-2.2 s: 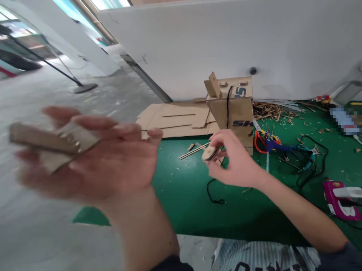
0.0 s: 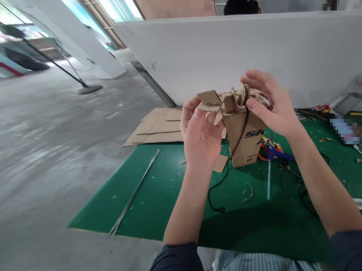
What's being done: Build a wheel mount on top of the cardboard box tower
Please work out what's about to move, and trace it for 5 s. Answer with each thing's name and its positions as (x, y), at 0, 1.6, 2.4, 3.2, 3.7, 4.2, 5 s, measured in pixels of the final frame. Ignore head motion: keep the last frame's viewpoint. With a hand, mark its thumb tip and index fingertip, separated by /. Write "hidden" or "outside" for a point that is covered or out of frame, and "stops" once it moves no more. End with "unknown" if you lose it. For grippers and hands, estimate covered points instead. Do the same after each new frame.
small cardboard bracket: (210, 101) hidden (295, 107) (293, 118) (288, 118) (275, 129) (240, 104)
layered cardboard wheel: (244, 94) (238, 128) stops
cardboard box tower: (244, 133) (247, 153) stops
right hand: (247, 102)/(241, 76) (264, 155)/(288, 98) (286, 174)/(279, 160) (272, 133)/(280, 92) (298, 136)/(305, 104) (297, 155)/(292, 137) (283, 157)/(277, 149)

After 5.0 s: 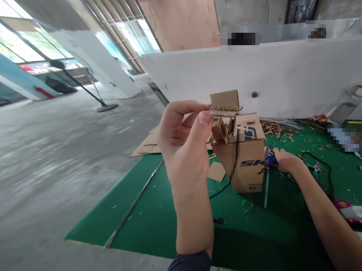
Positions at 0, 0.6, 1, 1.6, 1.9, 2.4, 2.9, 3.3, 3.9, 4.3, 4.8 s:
small cardboard bracket: (225, 104) (232, 107) (228, 106) stops
blue hot glue gun: (271, 157) (311, 119) (299, 123) (298, 125) (299, 125) (298, 125) (297, 125) (295, 124) (297, 124) stops
left hand: (208, 115)/(206, 112) (227, 121)/(212, 100) (224, 122)/(210, 95) (225, 119)/(210, 95) (225, 118)/(212, 95) (225, 118)/(211, 96) (223, 117)/(211, 95) (221, 118)/(210, 93) (224, 117)/(213, 95) (225, 118)/(212, 97) (224, 117)/(209, 96)
right hand: (281, 164)/(276, 156) (292, 125)/(288, 121) (306, 140)/(277, 150) (314, 141)/(278, 154) (304, 144)/(280, 154) (309, 143)/(280, 155) (309, 141)/(280, 155) (307, 141)/(280, 155) (308, 142)/(281, 156) (312, 143)/(282, 155) (309, 143)/(283, 155)

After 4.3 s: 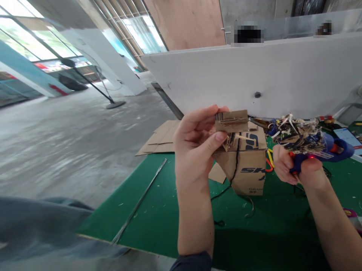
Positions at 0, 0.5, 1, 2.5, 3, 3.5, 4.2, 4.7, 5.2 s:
small cardboard bracket: (232, 121) (231, 122) (232, 125) (227, 126) (226, 125) (224, 123) (224, 123) (226, 127) (227, 130)
blue hot glue gun: (308, 140) (308, 140) (307, 138) (304, 142) (302, 146) (301, 148) (302, 148) (304, 147) (307, 144)
left hand: (227, 134)/(213, 110) (226, 135)/(210, 110) (223, 139)/(210, 112) (216, 140)/(206, 110) (215, 138)/(203, 111) (215, 135)/(204, 110) (213, 134)/(205, 111) (212, 139)/(205, 111) (213, 141)/(210, 112)
right hand: (323, 167)/(288, 171) (319, 166)/(288, 170) (317, 161)/(288, 168) (312, 168)/(286, 172) (312, 171)/(286, 175) (306, 172)/(288, 180) (305, 175)/(289, 180) unknown

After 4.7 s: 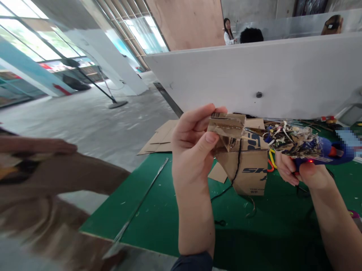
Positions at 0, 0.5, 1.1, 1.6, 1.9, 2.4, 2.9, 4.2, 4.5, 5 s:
small cardboard bracket: (227, 126) (228, 128) (227, 130) (226, 127) (227, 118) (233, 122) (244, 125) (271, 149) (285, 137) (309, 129)
blue hot glue gun: (305, 145) (308, 143) (311, 142) (311, 131) (292, 126) (275, 157) (272, 162) stops
left hand: (213, 137)/(207, 110) (214, 139)/(211, 111) (213, 143)/(210, 112) (210, 138)/(207, 111) (219, 130)/(207, 107) (226, 132)/(210, 115) (238, 138)/(226, 123) (263, 156)/(276, 158) (251, 145)/(254, 127) (246, 137)/(254, 118)

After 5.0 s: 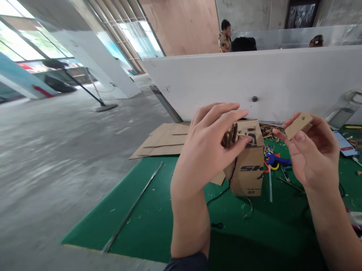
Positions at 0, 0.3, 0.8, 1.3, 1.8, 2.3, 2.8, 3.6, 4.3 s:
small cardboard bracket: (298, 126) (291, 123) (280, 124) (271, 121) (268, 126) (268, 124) (269, 125) (267, 128) (265, 133)
left hand: (244, 135)/(252, 117) (246, 137)/(252, 132) (247, 135)/(252, 130) (239, 131)/(242, 122) (235, 142)/(241, 118) (236, 141)/(242, 124) (243, 141)/(242, 126) (244, 136)/(243, 121) (244, 136)/(242, 125)
right hand: (291, 136)/(297, 120) (284, 134)/(288, 115) (277, 131)/(277, 117) (271, 130)/(271, 109) (266, 135)/(269, 116) (266, 133)/(269, 113) (268, 133)/(273, 113) (261, 138)/(266, 116) (260, 143)/(263, 121)

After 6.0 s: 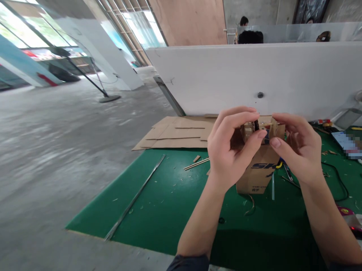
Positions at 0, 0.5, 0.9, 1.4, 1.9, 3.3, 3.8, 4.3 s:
cardboard box tower: (257, 161) (257, 161) (257, 161) (257, 161) (257, 161) (257, 161) (257, 161) (259, 169)
left hand: (264, 131)/(261, 119) (239, 129)/(260, 110) (234, 129)/(246, 119) (249, 138)/(254, 124) (251, 143)/(250, 125) unknown
right hand: (268, 141)/(272, 117) (269, 137)/(273, 114) (271, 135)/(275, 115) (266, 138)/(268, 118) (262, 141)/(266, 119) (281, 135)/(280, 135) (284, 130)/(282, 133) (284, 127)/(282, 128)

